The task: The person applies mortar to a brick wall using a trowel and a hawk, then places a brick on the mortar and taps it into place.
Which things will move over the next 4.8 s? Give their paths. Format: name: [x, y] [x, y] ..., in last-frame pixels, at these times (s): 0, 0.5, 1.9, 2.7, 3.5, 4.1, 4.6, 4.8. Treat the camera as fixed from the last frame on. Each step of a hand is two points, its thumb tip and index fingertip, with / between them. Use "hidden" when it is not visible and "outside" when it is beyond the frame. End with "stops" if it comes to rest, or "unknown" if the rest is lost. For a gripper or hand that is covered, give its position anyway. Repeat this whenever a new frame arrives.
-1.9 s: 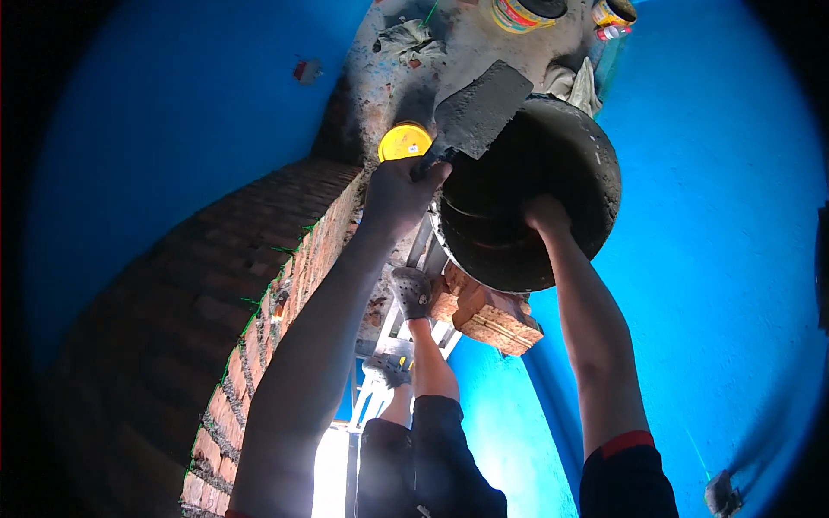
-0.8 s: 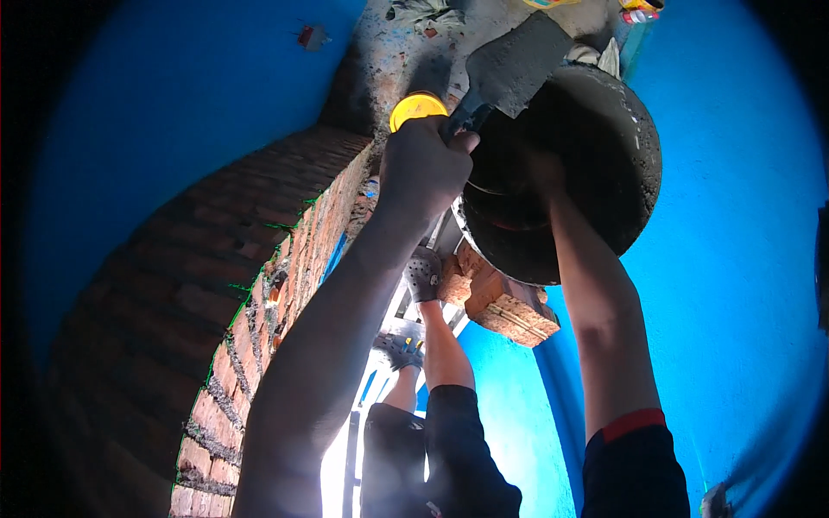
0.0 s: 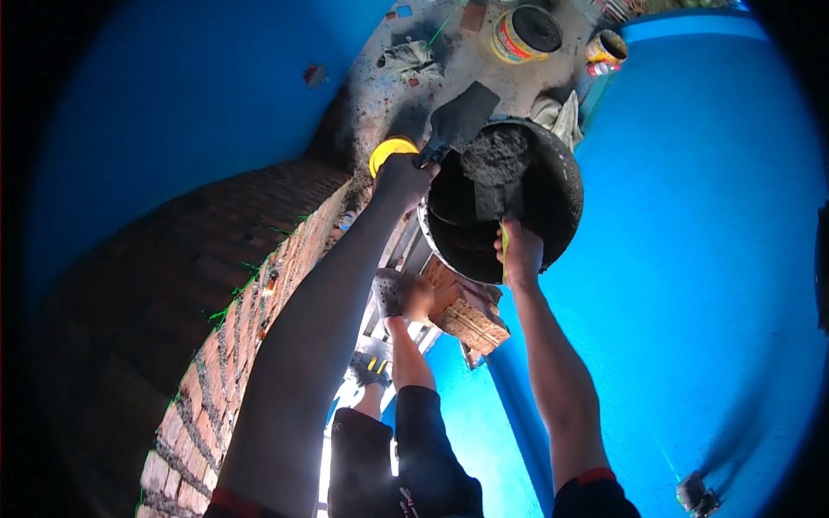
dark all-metal brick trowel: [460, 119] [386, 284] [336, 482] [318, 475] [318, 483] [341, 498] [373, 495] [376, 494]
wide trowel with lime-green handle: [497, 188] [547, 294] hidden hidden outside outside [235, 496] [242, 508]
left hand: [435, 167]/[421, 172] [370, 331]/[356, 336] [359, 504]/[363, 504] [339, 497]/[345, 496] [337, 496]/[345, 501] [362, 510]/[373, 511] [396, 506]/[410, 508] [399, 504]/[413, 506]
right hand: [506, 220]/[499, 232] [557, 352]/[544, 363] unknown

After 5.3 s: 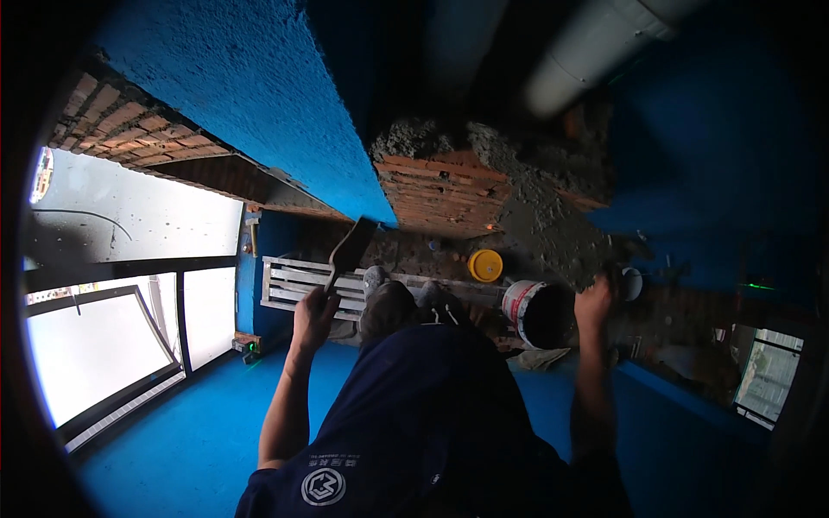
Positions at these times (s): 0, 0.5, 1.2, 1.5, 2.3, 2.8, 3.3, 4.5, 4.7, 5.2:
dark all-metal brick trowel: [350, 249] [471, 151] [358, 253] [304, 327] [325, 355] [321, 349] [339, 332] [353, 296] [393, 253] [431, 227]
wide trowel with lime-green handle: [557, 236] [530, 189] [529, 250] [512, 216] [544, 218] [542, 223] [569, 197] [493, 199] [507, 188] [510, 188]
left hand: [337, 298]/[329, 302] [426, 197]/[441, 172] [336, 310]/[335, 294] [301, 365]/[300, 361] [325, 389]/[324, 386] [322, 384]/[320, 381] [333, 367]/[330, 363] [355, 331]/[356, 339] [397, 279]/[393, 290] [450, 250]/[450, 253]
right hand: [579, 278]/[589, 268] [557, 237]/[567, 224] [540, 278]/[557, 262] [538, 251]/[548, 241] [557, 267]/[561, 259] [560, 261]/[571, 250] [588, 240]/[596, 231] [522, 240]/[526, 229] [525, 239]/[529, 230] [527, 247]/[534, 239]

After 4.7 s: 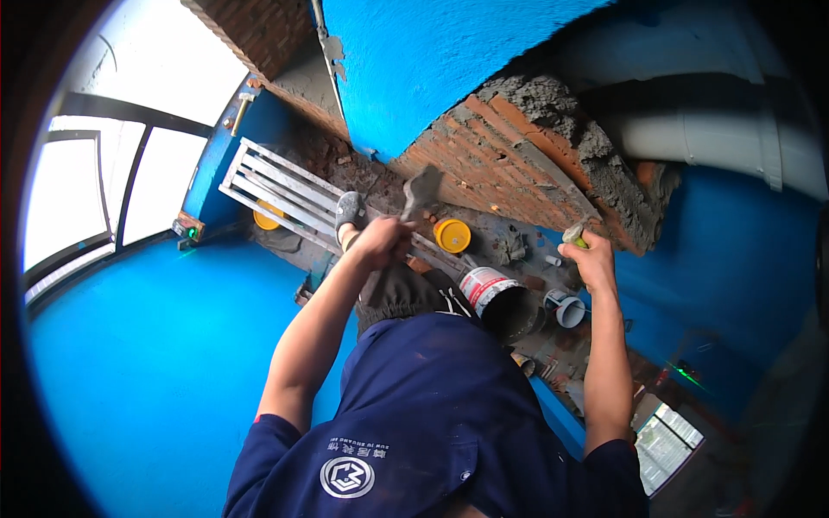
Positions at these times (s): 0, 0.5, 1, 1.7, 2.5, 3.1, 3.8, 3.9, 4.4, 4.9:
dark all-metal brick trowel: [418, 194] [484, 190] [449, 202] [429, 184] [423, 193] [328, 205] [252, 209] [255, 194] [268, 162] [256, 185]
wide trowel with lime-green handle: [567, 192] [577, 195] [552, 202] [605, 214] [653, 237] [598, 133] [651, 227] [625, 206] [593, 160] [588, 150]
left hand: [409, 224]/[401, 234] [492, 223]/[491, 226] [459, 232]/[449, 238] [440, 217]/[439, 222] [431, 227]/[424, 234] [323, 246]/[317, 252] [248, 233]/[241, 241] [250, 218]/[243, 225] [255, 185]/[246, 190] [246, 207]/[246, 202]
right hand: [562, 247]/[566, 239] [566, 257]/[572, 252] [545, 255]/[556, 251] [595, 274]/[601, 267] [618, 281]/[627, 278] [617, 191]/[585, 196] [676, 279]/[645, 261] [656, 265]/[623, 243] [585, 223]/[560, 242] [576, 208]/[558, 224]

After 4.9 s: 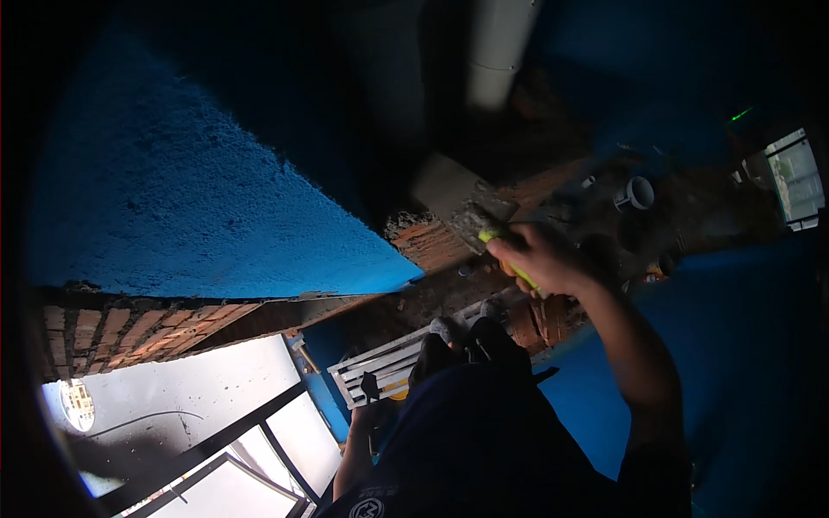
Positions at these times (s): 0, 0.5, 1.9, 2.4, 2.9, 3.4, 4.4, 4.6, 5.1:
dark all-metal brick trowel: [369, 387] [367, 386] [367, 386] [361, 391] [378, 404] [383, 394] [364, 389] [349, 378] [358, 383]
wide trowel with lime-green handle: [466, 205] [530, 140] [477, 168] [431, 265] [468, 232] [544, 140] [490, 200] [557, 176] [608, 155]
left hand: [377, 403]/[375, 400] [376, 404]/[375, 405] [376, 400]/[373, 407] [369, 417]/[369, 417] [386, 428]/[385, 424] [395, 410]/[393, 420] [375, 410]/[369, 412] [357, 398]/[355, 404] [356, 395]/[357, 401]
right hand: [500, 246]/[509, 258] [558, 205]/[567, 170] [513, 244]/[518, 213] [484, 290]/[486, 288] [518, 261]/[517, 255] [600, 197]/[601, 170] [541, 253]/[543, 232] [578, 234]/[582, 219] [626, 183]/[636, 189]

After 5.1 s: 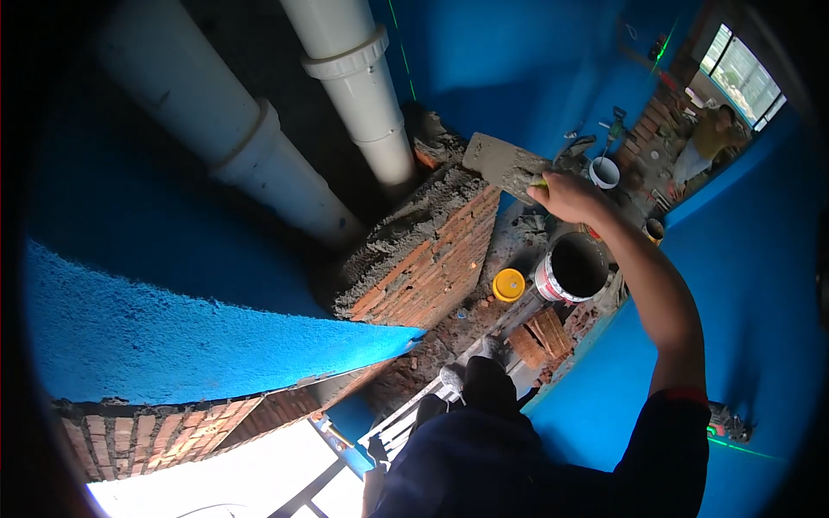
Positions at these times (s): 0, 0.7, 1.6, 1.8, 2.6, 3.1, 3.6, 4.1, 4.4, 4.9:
dark all-metal brick trowel: [377, 449] [382, 456] [380, 445] [383, 448] [384, 441] [365, 447] [374, 444] [382, 438] [387, 426] [400, 428]
wide trowel with lime-green handle: [506, 167] [477, 170] [371, 280] [353, 302] [472, 229] [495, 211] [433, 261] [521, 181] [540, 165] [507, 171]
left hand: [379, 461]/[381, 466] [391, 466]/[395, 471] [391, 458]/[392, 465] [394, 459]/[393, 469] [394, 460]/[393, 467] [376, 459]/[378, 465] [377, 461]/[380, 466] [385, 454]/[388, 459] [394, 449]/[398, 453] [410, 446]/[415, 450]
right hand: [532, 186]/[549, 185] [518, 157]/[526, 188] [413, 262]/[417, 297] [394, 285]/[395, 321] [476, 296]/[476, 294] [469, 266]/[474, 264] [422, 321]/[421, 309] [517, 245]/[531, 231] [542, 227]/[548, 223] [545, 165]/[552, 190]

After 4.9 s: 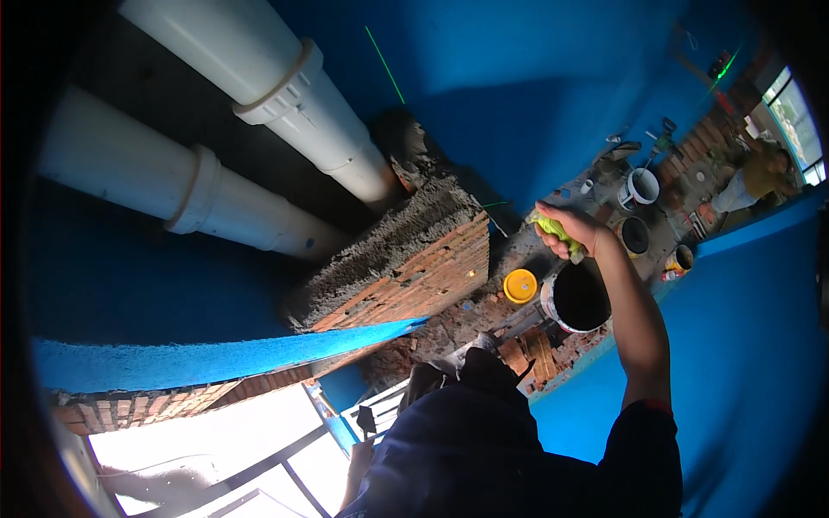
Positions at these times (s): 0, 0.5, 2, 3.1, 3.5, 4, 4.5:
dark all-metal brick trowel: [365, 421] [367, 426] [474, 385] [508, 426] [495, 430] [470, 428] [471, 432]
left hand: [370, 439]/[373, 443] [369, 440]/[372, 444] [454, 385]/[457, 384] [473, 376]/[471, 373] [513, 359]/[528, 351] [514, 362]/[537, 359] [516, 360]/[542, 352]
right hand: [540, 204]/[544, 234] [545, 206]/[549, 235] [433, 394]/[429, 400] [488, 438]/[483, 442] [464, 436]/[458, 440] [439, 429]/[437, 427] [448, 433]/[440, 431]

